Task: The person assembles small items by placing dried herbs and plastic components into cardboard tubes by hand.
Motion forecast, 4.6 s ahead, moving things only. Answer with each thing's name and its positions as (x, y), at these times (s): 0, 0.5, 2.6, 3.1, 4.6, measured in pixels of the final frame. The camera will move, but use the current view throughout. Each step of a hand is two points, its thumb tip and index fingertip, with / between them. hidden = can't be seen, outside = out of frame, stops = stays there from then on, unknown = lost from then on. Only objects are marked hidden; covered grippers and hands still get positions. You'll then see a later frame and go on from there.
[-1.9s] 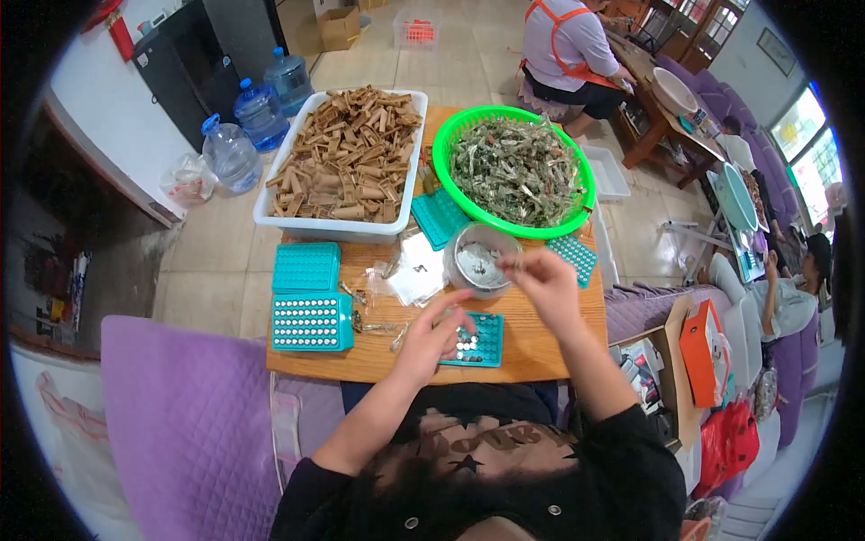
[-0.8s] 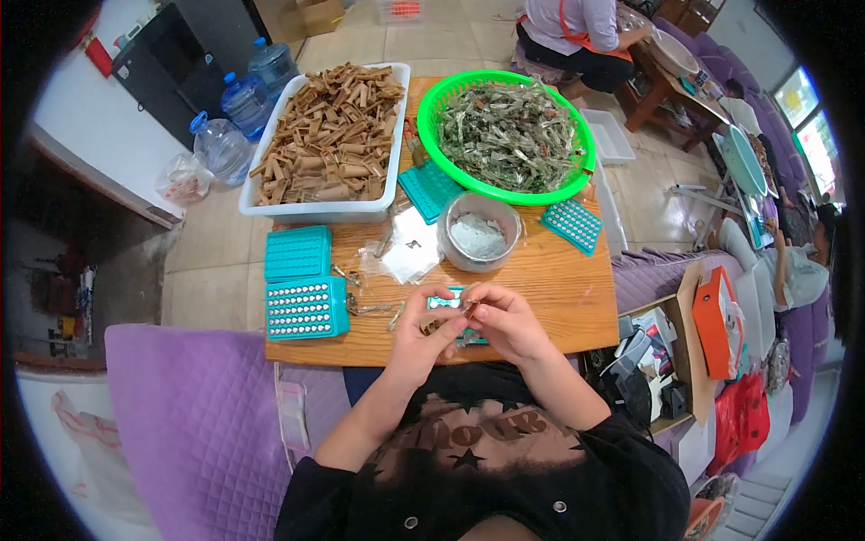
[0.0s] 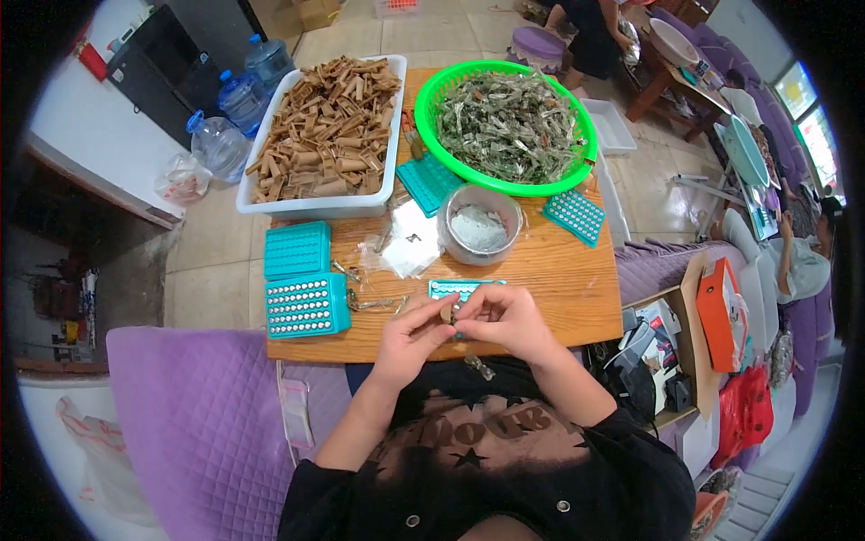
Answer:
brown half-tube shell (base): (447, 314) (440, 311) (433, 324) (436, 326) (448, 326)
small metal component with plastic-wrapped chain: (477, 364) (460, 356) (449, 360) stops
left hand: (446, 329)/(449, 296) (430, 312)/(433, 286) (427, 320)/(428, 303) (431, 322)/(432, 305) (444, 324)/(444, 305)
right hand: (462, 321)/(465, 310) (449, 338)/(451, 299) (493, 294)/(496, 288) (490, 296)/(490, 286) (458, 322)/(460, 313)

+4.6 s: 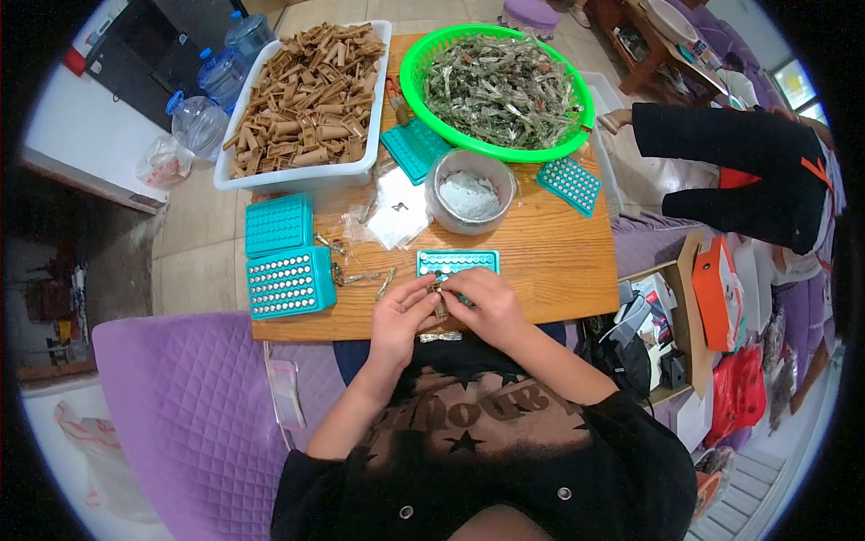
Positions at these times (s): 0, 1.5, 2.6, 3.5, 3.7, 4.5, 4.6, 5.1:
brown half-tube shell (base): (438, 300) (408, 297) (429, 295) (434, 297) (431, 293) (391, 296) (387, 298) (379, 284)
small metal component with plastic-wrapped chain: (441, 335) (425, 326) (437, 329) (441, 333) (433, 332) (405, 327) (402, 331) (390, 320)
left hand: (434, 298)/(433, 277) (401, 291)/(400, 276) (435, 300)/(427, 273) (421, 295)/(421, 273) (416, 292)/(421, 273) (375, 294)/(379, 276) (370, 297)/(373, 279) (363, 283)/(367, 265)
right hand: (449, 295)/(450, 286) (462, 291)/(462, 261) (442, 294)/(441, 283) (438, 283)/(433, 270) (436, 287)/(429, 274) (340, 127)/(327, 120) (338, 120)/(328, 113) (331, 129)/(326, 117)

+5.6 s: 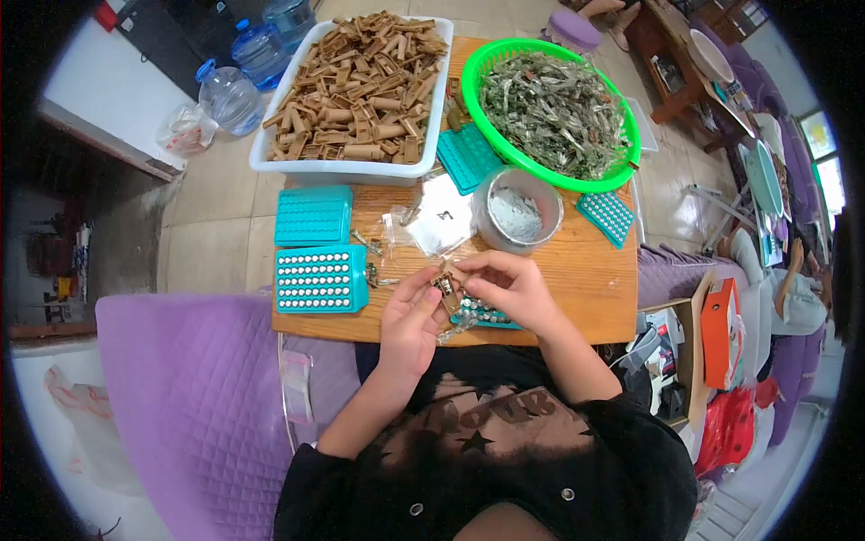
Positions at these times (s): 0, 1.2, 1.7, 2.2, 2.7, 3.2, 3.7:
brown half-tube shell (base): (449, 295) (469, 301) (482, 311) (471, 303) (489, 329) (489, 334) (661, 224)
small metal component with plastic-wrapped chain: (456, 329) hidden hidden (496, 345) (516, 368) (535, 353) (647, 217)
brown half-tube shell (cover): (457, 273) (471, 294) (482, 305) (472, 299) (491, 325) (491, 332) (661, 224)
left hand: (432, 292)/(434, 268) (476, 311)/(470, 281) (482, 325)/(481, 294) (466, 308)/(468, 284) (496, 337)/(499, 314) (498, 342)/(499, 310) (482, 318)/(487, 310)
right hand: (467, 286)/(463, 266) (472, 319)/(471, 299) (480, 330)/(473, 291) (492, 325)/(481, 292) (486, 340)/(481, 302) (509, 336)/(508, 315) (653, 231)/(654, 228)

